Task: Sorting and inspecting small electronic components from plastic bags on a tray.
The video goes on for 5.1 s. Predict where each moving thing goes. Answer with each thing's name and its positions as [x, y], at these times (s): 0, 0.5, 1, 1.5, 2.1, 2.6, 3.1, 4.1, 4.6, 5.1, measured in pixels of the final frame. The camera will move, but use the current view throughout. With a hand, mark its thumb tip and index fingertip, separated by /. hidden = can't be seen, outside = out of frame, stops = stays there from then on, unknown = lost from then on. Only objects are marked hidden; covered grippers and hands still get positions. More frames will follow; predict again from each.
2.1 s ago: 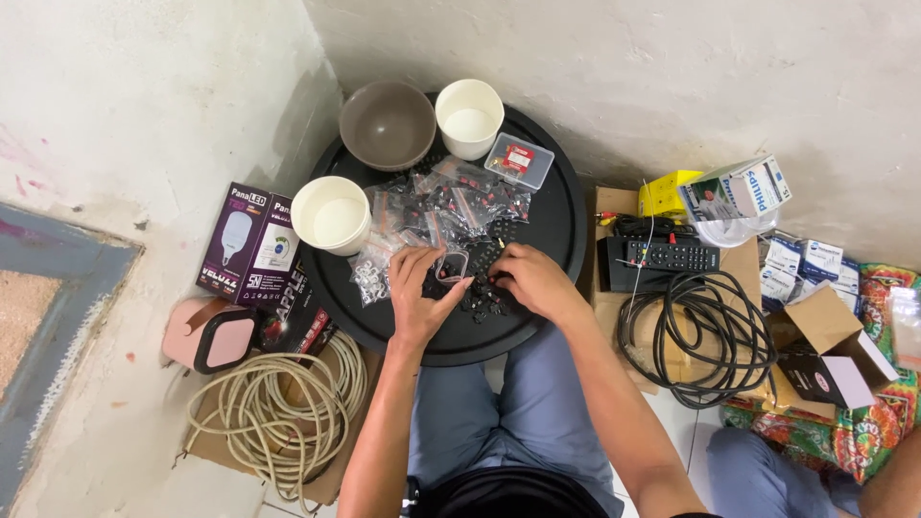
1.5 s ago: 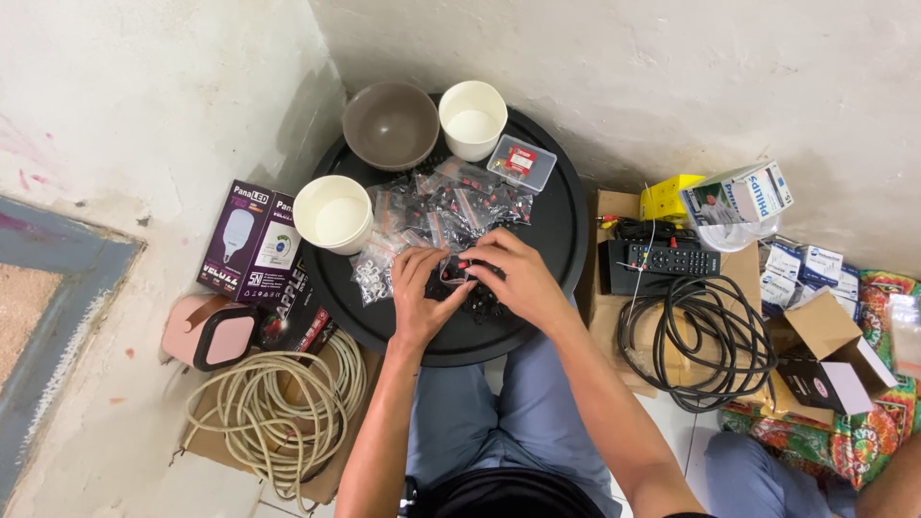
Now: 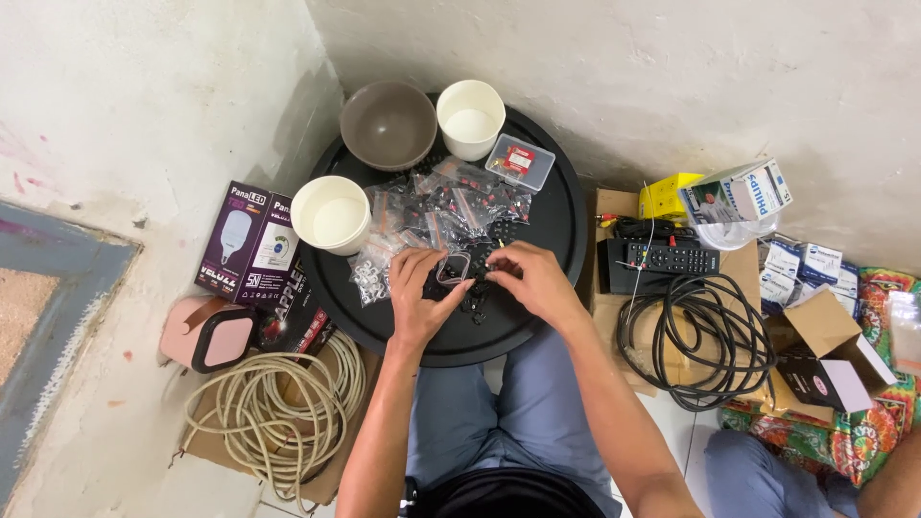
left hand: [470, 277]/[445, 249] [473, 284]/[448, 252] [471, 283]/[446, 253] [470, 274]/[445, 246] [469, 279]/[438, 249] [457, 269]/[426, 246] stops
right hand: [494, 279]/[489, 265] [464, 269]/[461, 252] [463, 268]/[458, 250] [515, 299]/[515, 291] [474, 252]/[467, 243] [475, 264]/[471, 261] [461, 270]/[459, 256] [475, 253]/[468, 244] [481, 248]/[465, 234] [474, 253]/[461, 237]

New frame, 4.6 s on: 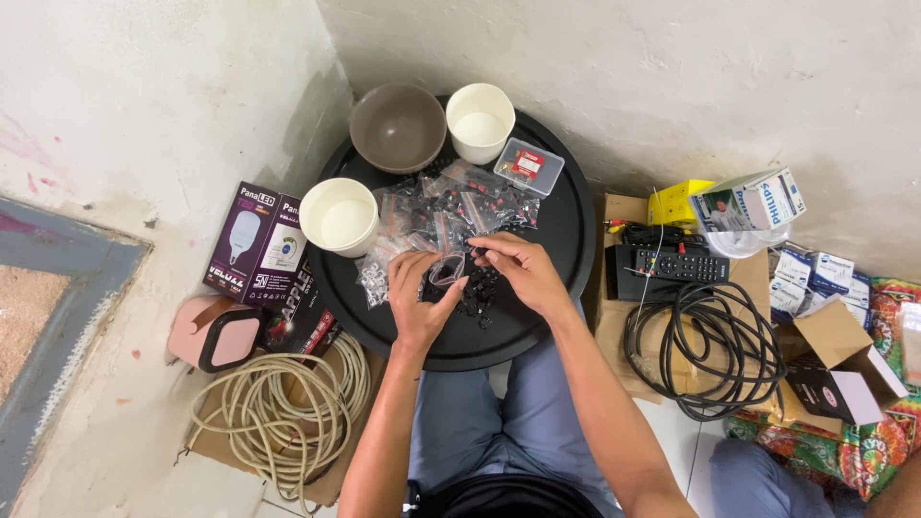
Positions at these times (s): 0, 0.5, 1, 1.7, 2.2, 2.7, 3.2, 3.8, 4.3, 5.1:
left hand: [467, 275]/[438, 251] [467, 273]/[437, 247] [470, 276]/[442, 249] [471, 278]/[445, 252] [471, 278]/[445, 250] [474, 280]/[448, 254] [474, 282]/[450, 255] [476, 285]/[453, 251] [475, 285]/[451, 246] [478, 284]/[456, 252]
right hand: [490, 253]/[473, 239] [483, 258]/[470, 243] [481, 258]/[467, 248] [487, 255]/[474, 248] [485, 258]/[473, 249] [479, 263]/[471, 255] [485, 267]/[472, 261] [484, 271]/[474, 258] [492, 287]/[486, 280] [484, 268]/[482, 257]

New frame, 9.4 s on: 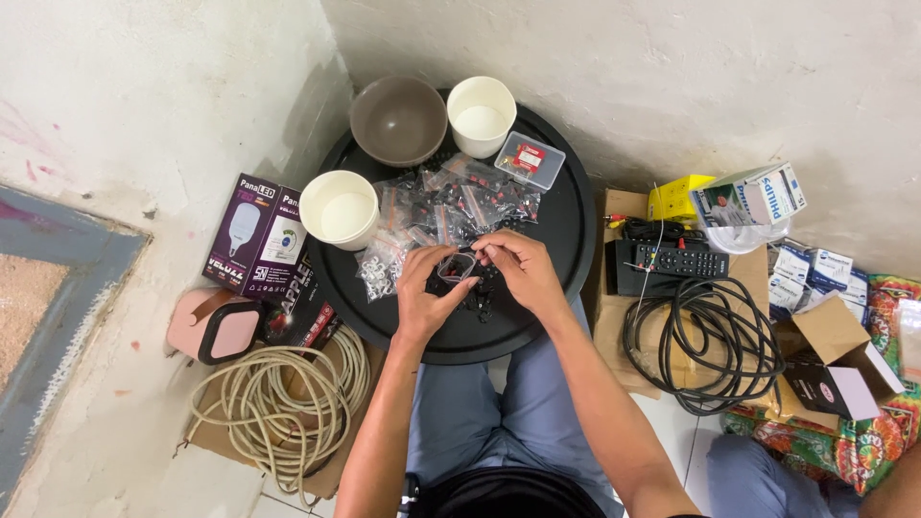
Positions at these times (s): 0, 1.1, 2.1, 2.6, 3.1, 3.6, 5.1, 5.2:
small clear zip bag of components: [455, 269] [421, 266] [451, 268] stops
bunch of small black electronic components: [482, 294] [464, 283] [504, 277] [509, 297] stops
left hand: [475, 275]/[455, 245] [445, 258]/[419, 241] [477, 281]/[452, 246] [486, 291]/[456, 241] [474, 277]/[453, 245] [477, 280]/[455, 248] [474, 276]/[456, 246] [470, 272]/[455, 246]
right hand: [489, 245]/[475, 247] [452, 323]/[449, 292] [499, 286]/[496, 278] [484, 263]/[485, 253] [509, 286]/[492, 270] [488, 280]/[481, 271] [488, 298]/[488, 287] [487, 277]/[482, 261]

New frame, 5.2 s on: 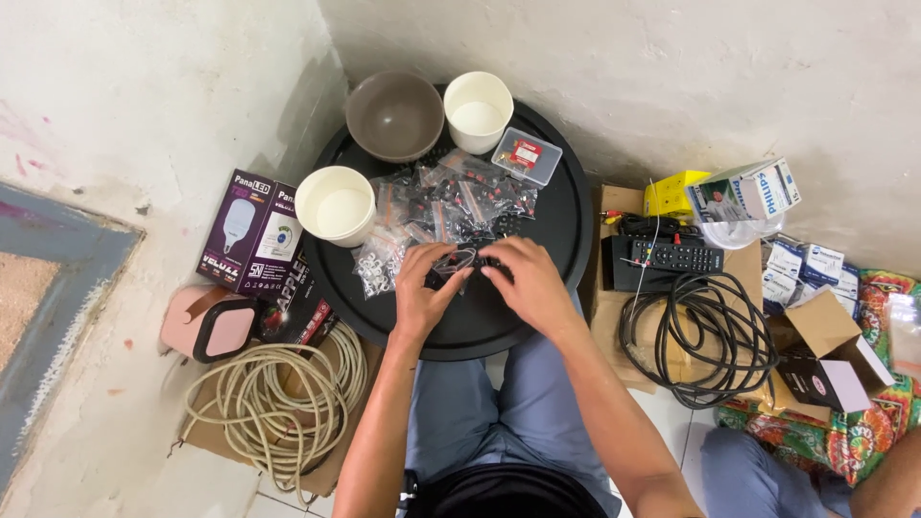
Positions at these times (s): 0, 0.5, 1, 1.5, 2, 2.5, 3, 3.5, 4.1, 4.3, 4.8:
left hand: [469, 269]/[454, 243] [480, 280]/[457, 243] [479, 278]/[458, 242] [478, 280]/[456, 243] [478, 283]/[459, 246] [468, 274]/[450, 235] [454, 266]/[460, 262] [454, 263]/[459, 252] [450, 260]/[454, 247] [454, 261]/[456, 246] [461, 264]/[463, 245]
right hand: [486, 273]/[481, 257] [502, 279]/[497, 259] [507, 311]/[508, 294] [495, 279]/[494, 266] [470, 270]/[456, 262] [478, 273]/[473, 268] [469, 273]/[470, 268] [473, 260]/[469, 250] [478, 261]/[473, 244] stops

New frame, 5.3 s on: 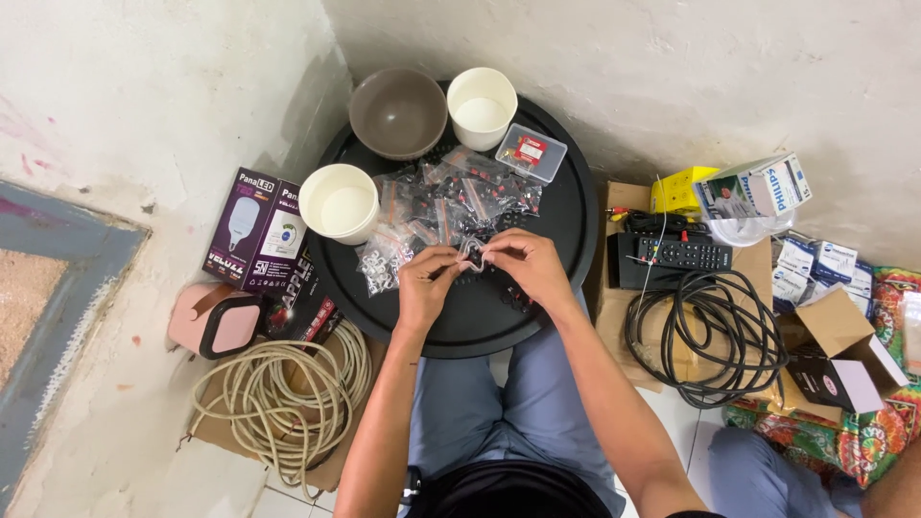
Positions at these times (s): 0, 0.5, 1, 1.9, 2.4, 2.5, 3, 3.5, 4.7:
small clear zip bag of components: [472, 258] [475, 256] [466, 269] [460, 269] [458, 276] [461, 279] [469, 275] stops
left hand: [467, 263]/[465, 260] [466, 265]/[465, 255] [469, 269]/[463, 268] [486, 285]/[470, 243] [490, 291]/[471, 259] [491, 293]/[475, 259] [490, 302]/[478, 249] [487, 288]/[469, 247] [486, 288]/[471, 247]
right hand: [487, 257]/[485, 252] [489, 258]/[488, 252] [483, 266]/[479, 261] [509, 304]/[510, 292] [491, 281]/[467, 272] [484, 278]/[460, 278] [489, 268]/[480, 272] [527, 304]/[526, 284] [520, 295]/[518, 286]

